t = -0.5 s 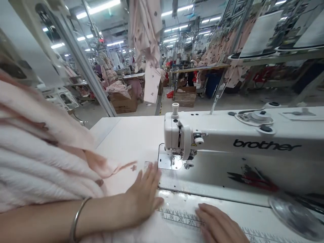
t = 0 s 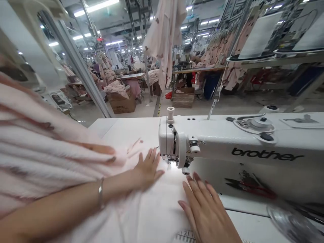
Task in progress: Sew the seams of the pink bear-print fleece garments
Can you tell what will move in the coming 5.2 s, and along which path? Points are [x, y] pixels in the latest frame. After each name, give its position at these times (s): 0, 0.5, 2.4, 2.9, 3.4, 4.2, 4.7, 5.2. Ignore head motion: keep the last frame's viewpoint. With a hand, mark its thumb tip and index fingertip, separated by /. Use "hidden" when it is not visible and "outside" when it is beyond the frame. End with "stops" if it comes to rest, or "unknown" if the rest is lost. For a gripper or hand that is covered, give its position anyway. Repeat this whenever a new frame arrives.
pink bear-print fleece garment: [71, 159] [71, 166] outside outside outside outside [84, 171] [92, 172]
small white printed label: hidden hidden hidden hidden outside [159, 208] [157, 177] [170, 184]
right hand: [179, 206]/[180, 187] [168, 223]/[167, 205] unknown

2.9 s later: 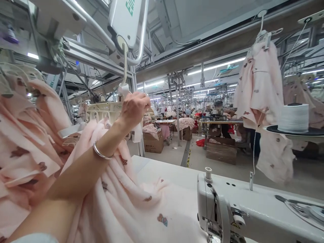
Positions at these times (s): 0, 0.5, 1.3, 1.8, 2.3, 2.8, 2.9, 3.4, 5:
pink bear-print fleece garment: [119, 192] [119, 192] [119, 192] [135, 204] [144, 207] [145, 208] [145, 208] [145, 207] [143, 201]
left hand: [150, 105]/[149, 107] outside outside outside outside outside outside outside outside

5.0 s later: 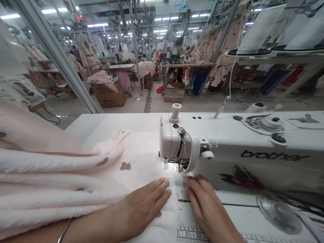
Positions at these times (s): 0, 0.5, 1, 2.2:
small white printed label: [169, 184] [164, 175] [165, 172] [165, 168]
left hand: [161, 212]/[171, 193] [160, 198]/[167, 179] [159, 197]/[167, 180] [157, 188]/[165, 173]
right hand: [187, 187]/[179, 177] [190, 194]/[170, 173] [190, 183]/[172, 168] [185, 193]/[169, 174]

